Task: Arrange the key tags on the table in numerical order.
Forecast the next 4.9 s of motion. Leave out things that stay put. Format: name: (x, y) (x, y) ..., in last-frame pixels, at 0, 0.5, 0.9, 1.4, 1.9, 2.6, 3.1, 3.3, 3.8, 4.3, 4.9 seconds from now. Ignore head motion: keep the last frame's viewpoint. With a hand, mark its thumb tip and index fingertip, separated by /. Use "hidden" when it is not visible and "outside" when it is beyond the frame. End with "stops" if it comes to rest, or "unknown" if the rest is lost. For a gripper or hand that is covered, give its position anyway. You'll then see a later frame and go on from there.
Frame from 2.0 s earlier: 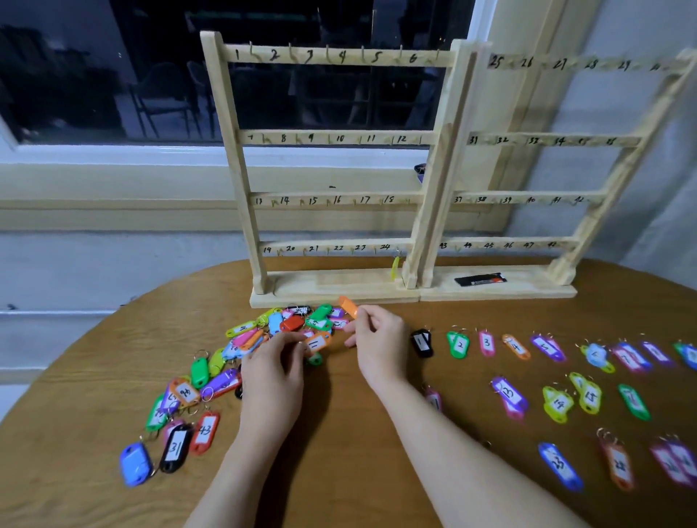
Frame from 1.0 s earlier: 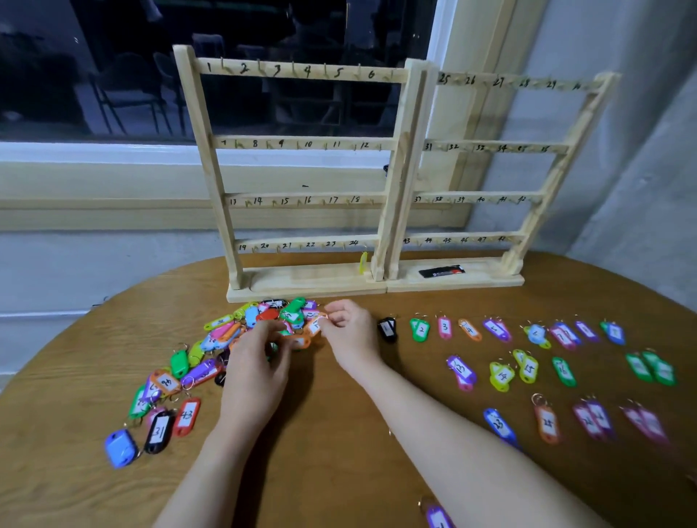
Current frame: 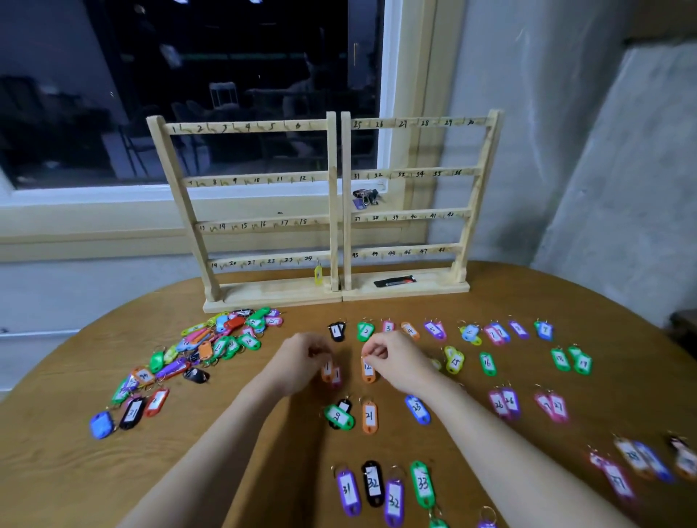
black key tag 22: (196, 376) (196, 376) (196, 376) (196, 376) (208, 381) (213, 390) (211, 395) (206, 400) (265, 385) (496, 432) outside
red key tag 43: (157, 402) (157, 402) (157, 402) (157, 402) (156, 394) (150, 397) (154, 391) (155, 387) (175, 392) (312, 423) (459, 494)
left hand: (324, 355)/(334, 358) (313, 349)/(319, 342) (157, 393)/(152, 380) (160, 393)/(145, 401) (164, 393)/(152, 389) (159, 392)/(145, 400) (150, 392)/(149, 396) (147, 396)/(147, 397) (163, 401)/(163, 404) (322, 426)/(314, 436) (445, 475)/(454, 486)
right hand: (368, 357)/(363, 360) (362, 341)/(358, 348) (269, 360)/(267, 363) (195, 373)/(210, 359) (212, 356)/(214, 368) (205, 365)/(208, 373) (201, 365)/(207, 372) (191, 374)/(198, 376) (271, 380)/(267, 366) (505, 426)/(495, 410) outside

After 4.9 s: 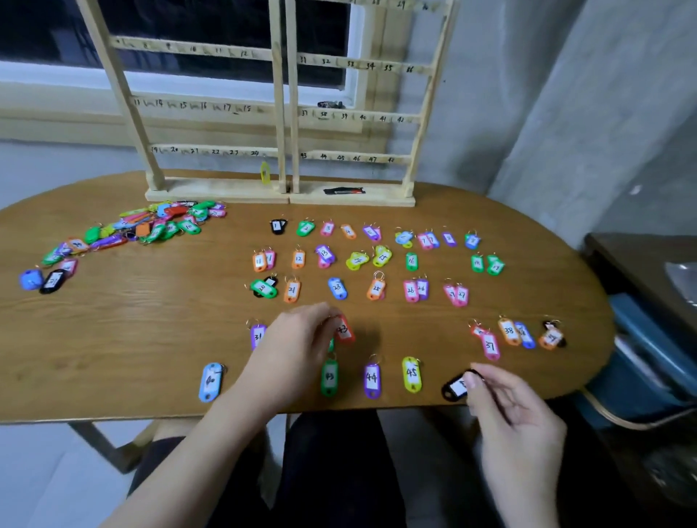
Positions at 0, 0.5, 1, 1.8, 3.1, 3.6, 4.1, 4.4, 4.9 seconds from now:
black key tag 22: (457, 388) (332, 296) (321, 291) stops
red key tag 43: (343, 329) (310, 333) (318, 325) (431, 349) (345, 360) (328, 380) stops
left hand: (336, 318)/(343, 328) (299, 328)/(300, 323) (311, 313)/(312, 313) (426, 331)/(431, 332) (346, 337)/(343, 344) (310, 335)/(313, 331) (103, 291)/(105, 284) (140, 251)/(135, 246) (155, 225)/(144, 231)
right hand: (466, 380)/(472, 367) (335, 286)/(329, 279) (323, 277)/(319, 272) (483, 335)/(478, 337) (441, 353)/(437, 353) (402, 324)/(397, 327) (234, 264)/(240, 273) (207, 239)/(205, 243) (187, 219)/(193, 223)

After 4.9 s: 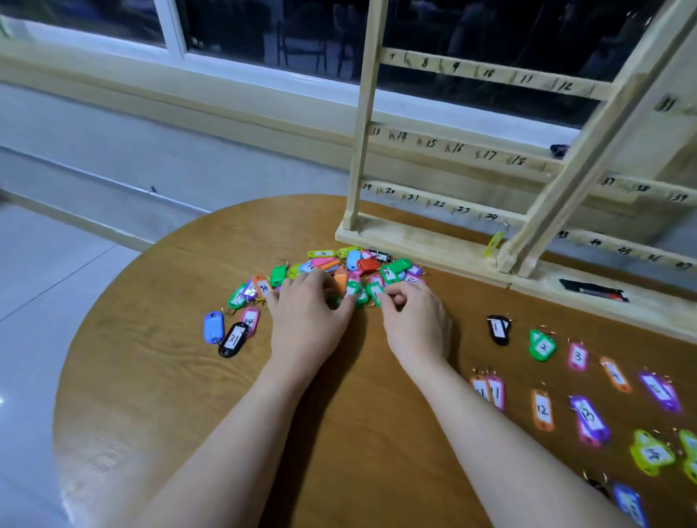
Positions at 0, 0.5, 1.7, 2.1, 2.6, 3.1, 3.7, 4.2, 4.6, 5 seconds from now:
green key tag 17: (347, 291) (346, 284) (346, 277) (371, 300) (558, 415) outside outside outside outside outside
green key tag 10: (376, 292) (382, 298) (403, 292) (406, 296) outside outside outside outside outside outside
left hand: (351, 290)/(336, 292) (343, 284)/(336, 289) (333, 277)/(337, 275) (358, 297)/(370, 288) (529, 382)/(538, 390) outside outside outside outside outside
right hand: (385, 288)/(387, 291) (375, 294)/(387, 288) (396, 287)/(394, 296) (404, 289)/(404, 299) outside outside outside outside outside outside

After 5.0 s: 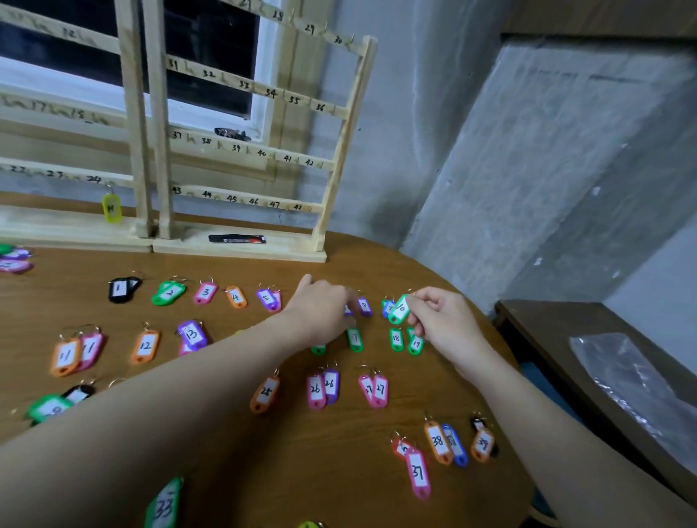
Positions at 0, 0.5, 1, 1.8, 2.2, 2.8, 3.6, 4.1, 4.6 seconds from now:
green key tag 10: (400, 309) (237, 310) (88, 339) outside stops
green key tag 29: hidden hidden hidden outside outside outside outside outside (8, 274)
left hand: (357, 314)/(357, 304) (89, 280)/(91, 276) outside outside outside outside outside outside outside
right hand: (409, 298)/(403, 310) (241, 294)/(241, 313) (85, 318)/(94, 335) outside outside outside outside outside (55, 281)/(50, 282)

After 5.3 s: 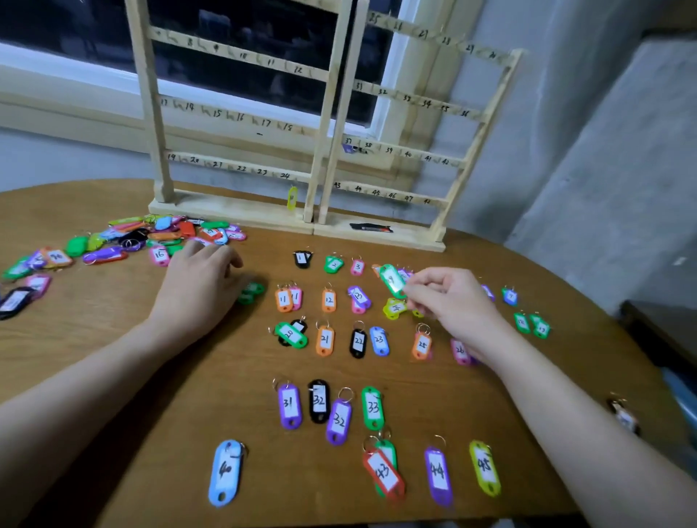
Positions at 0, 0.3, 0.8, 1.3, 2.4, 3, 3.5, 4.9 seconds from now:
green key tag 29: (393, 281) (474, 312) (554, 345) (587, 369) stops
pink key tag 16: (159, 255) (159, 255) (159, 255) (159, 255) (159, 255) (158, 252) hidden (227, 266)
pink key tag 18: hidden (203, 242) (203, 242) (203, 242) (203, 242) (199, 240) (201, 247) (330, 254)
left hand: (248, 276)/(231, 268) (282, 287)/(276, 276) (416, 297)/(403, 290) (453, 314)/(439, 297) (154, 260)/(139, 252) (173, 248)/(155, 244) (158, 234)/(160, 240) (221, 250)/(222, 257)
right hand: (406, 289)/(402, 294) (490, 324)/(485, 327) (575, 355)/(569, 359) (614, 371)/(624, 390) (260, 259)/(269, 274) (195, 239)/(202, 237) (197, 256)/(214, 251) (335, 252)/(335, 265)

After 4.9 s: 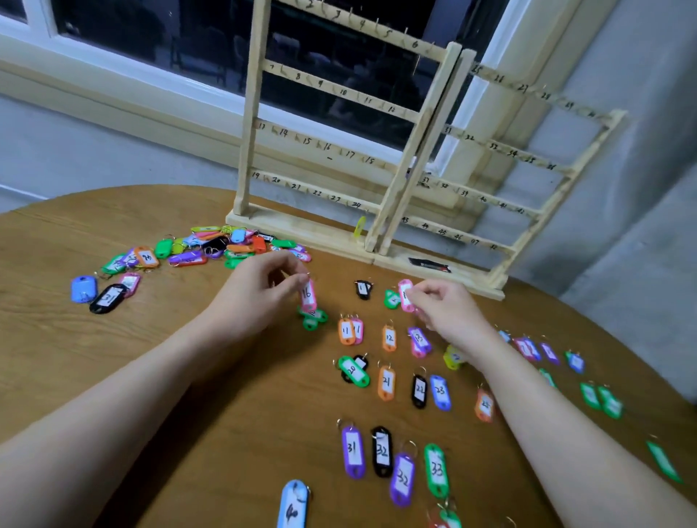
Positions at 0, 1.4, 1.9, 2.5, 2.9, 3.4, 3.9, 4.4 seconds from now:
pink key tag 16: (308, 294) (525, 370) (534, 375) hidden hidden hidden hidden hidden
pink key tag 18: (406, 295) (636, 394) (611, 396) (602, 392) hidden hidden hidden hidden
light blue key tag: hidden hidden (294, 259) (294, 259) (294, 259) (282, 255) (296, 257) (311, 275)
green key tag 3: (234, 262) (234, 262) (234, 262) (234, 262) (234, 262) (254, 257) (266, 266) (262, 267)
left hand: (303, 277)/(304, 284) (523, 351)/(531, 358) (520, 337)/(512, 345) (327, 283)/(338, 283) (219, 251)/(225, 249) (247, 256)/(245, 256) (257, 262)/(262, 260) (252, 264)/(259, 253)
right hand: (407, 291)/(405, 306) (633, 400)/(622, 408) (600, 390)/(606, 408) (455, 299)/(455, 315) (309, 257)/(312, 265) (286, 262)/(291, 264) (309, 264)/(304, 263) (323, 264)/(309, 267)

